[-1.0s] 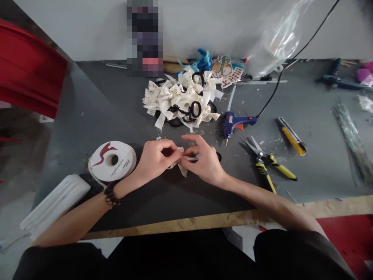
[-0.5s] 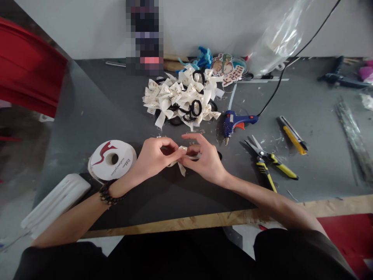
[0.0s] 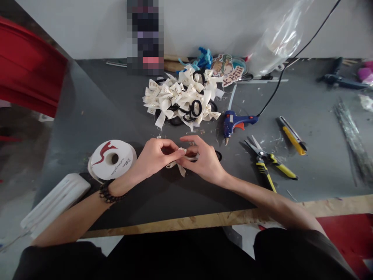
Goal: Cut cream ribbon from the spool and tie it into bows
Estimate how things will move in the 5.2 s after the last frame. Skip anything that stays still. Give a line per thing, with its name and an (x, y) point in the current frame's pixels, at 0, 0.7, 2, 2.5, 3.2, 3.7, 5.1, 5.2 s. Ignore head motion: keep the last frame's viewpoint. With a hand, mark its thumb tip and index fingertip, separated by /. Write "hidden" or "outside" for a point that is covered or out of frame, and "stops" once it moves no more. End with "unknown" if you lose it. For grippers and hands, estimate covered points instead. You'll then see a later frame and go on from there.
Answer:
cream ribbon bow: (181, 159) (180, 160) (179, 158) (178, 158) (182, 147) (185, 149) (184, 142) (185, 142)
left hand: (187, 151)/(181, 156) (183, 151)/(182, 150) (181, 148)/(181, 147) (186, 151)/(179, 148) (178, 145)/(182, 143) (180, 151)/(185, 148) (184, 150)/(185, 149) (183, 150)/(183, 150)
right hand: (180, 160)/(181, 141) (178, 161)/(183, 138) (179, 160)/(181, 138) (180, 152)/(181, 149) (183, 149)/(189, 149) stops

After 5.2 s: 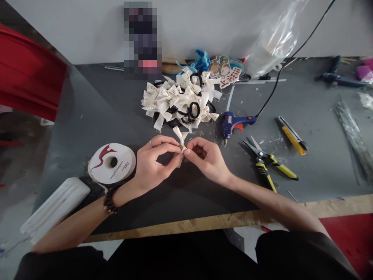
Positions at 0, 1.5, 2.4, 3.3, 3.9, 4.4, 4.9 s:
cream ribbon bow: (182, 145) (179, 154) (179, 159) (184, 168) (179, 157) stops
left hand: (181, 152)/(181, 153) (187, 156)/(180, 153) (187, 163)/(185, 151) (180, 162)/(184, 146) (182, 154)/(178, 151) (181, 153)/(180, 149) (182, 153)/(179, 153)
right hand: (183, 152)/(187, 153) (184, 148)/(185, 148) (182, 153)/(182, 152) (178, 157)/(183, 158) (183, 149)/(185, 154) (183, 149)/(183, 152) (188, 146)/(183, 150)

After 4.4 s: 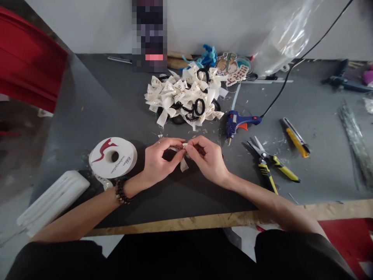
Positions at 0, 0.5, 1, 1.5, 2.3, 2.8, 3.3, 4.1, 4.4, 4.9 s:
cream ribbon bow: (184, 152) (183, 153) (185, 152) (185, 152) (186, 154) (184, 150) (179, 149) (181, 144) (184, 150) (185, 153)
left hand: (185, 151)/(184, 146) (186, 151)/(183, 150) (187, 150)/(184, 149) (186, 153)/(182, 152) (185, 154)/(177, 146) (185, 148)/(181, 146) (177, 140)/(175, 147) (181, 144)/(174, 138) (183, 148)/(178, 138) (182, 151)/(181, 141)
right hand: (187, 146)/(187, 150) (193, 143)/(187, 147) (188, 147)/(185, 146) (190, 144)/(187, 144) (191, 146)/(186, 149) (182, 154)/(183, 143) (184, 152)/(184, 145) (186, 149)/(184, 144) (187, 146)/(188, 149) (184, 150)/(184, 150)

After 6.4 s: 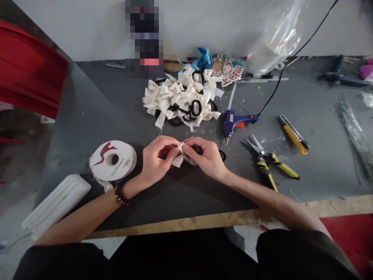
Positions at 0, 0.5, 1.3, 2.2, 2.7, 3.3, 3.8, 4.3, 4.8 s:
cream ribbon bow: (181, 153) (187, 150) (184, 146) (179, 145) (179, 146) (182, 149) (182, 142) (183, 146) (187, 152)
blue hot glue gun: (235, 121) (235, 121) (235, 121) (235, 121) (235, 121) (235, 121) (235, 121) (234, 121) (253, 114)
left hand: (179, 149)/(179, 144) (187, 155)/(180, 149) (185, 152)/(175, 144) (178, 142)/(177, 144) (183, 149)/(180, 145) (185, 151)/(181, 152) (183, 148)/(182, 139) (175, 139)/(181, 140) (187, 155)/(184, 151)
right hand: (183, 146)/(182, 148) (188, 141)/(187, 143) (186, 143)/(196, 139) (185, 146)/(188, 137) (185, 145)/(190, 136) (188, 143)/(189, 126) (215, 127)/(213, 118) (234, 128)/(237, 118) (254, 122)/(260, 115)

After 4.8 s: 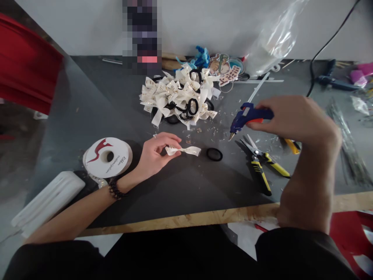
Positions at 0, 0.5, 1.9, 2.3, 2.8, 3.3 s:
cream ribbon bow: (183, 150) (189, 169) (187, 165) stops
blue hot glue gun: (248, 114) (214, 124) (204, 128) (203, 128) (202, 128) (209, 119)
left hand: (183, 153)/(180, 149) (179, 170)/(180, 172) (180, 163)/(182, 168) (181, 161)/(182, 167) (181, 160)/(187, 166) (181, 160)/(186, 166)
right hand: (249, 122)/(255, 115) (222, 131)/(218, 120) (211, 135)/(208, 125) (210, 135)/(210, 126) (209, 135)/(210, 126) (216, 126)/(213, 115)

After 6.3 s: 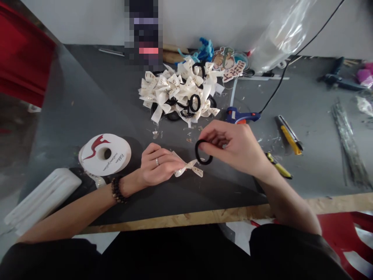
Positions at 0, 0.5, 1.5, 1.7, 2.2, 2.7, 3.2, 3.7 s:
cream ribbon bow: (189, 166) (186, 166) (187, 167) (185, 166) (185, 165) (188, 166) (180, 159) (179, 157)
black hair tie: (203, 152) (192, 156) (193, 153) (191, 155) (191, 155) (189, 155) (181, 145) (183, 147)
left hand: (181, 163)/(184, 167) (184, 161)/(183, 159) (182, 162)/(186, 162) (183, 162)/(183, 160) (182, 160)/(185, 158) (183, 160)/(188, 160) (180, 153)/(179, 158) (181, 152)/(180, 154)
right hand: (202, 146)/(202, 143) (196, 149)/(188, 150) (192, 148)/(190, 145) (191, 149)/(189, 147) (191, 149)/(189, 147) (190, 149)/(188, 146) (188, 153)/(186, 157) (189, 154)/(185, 156)

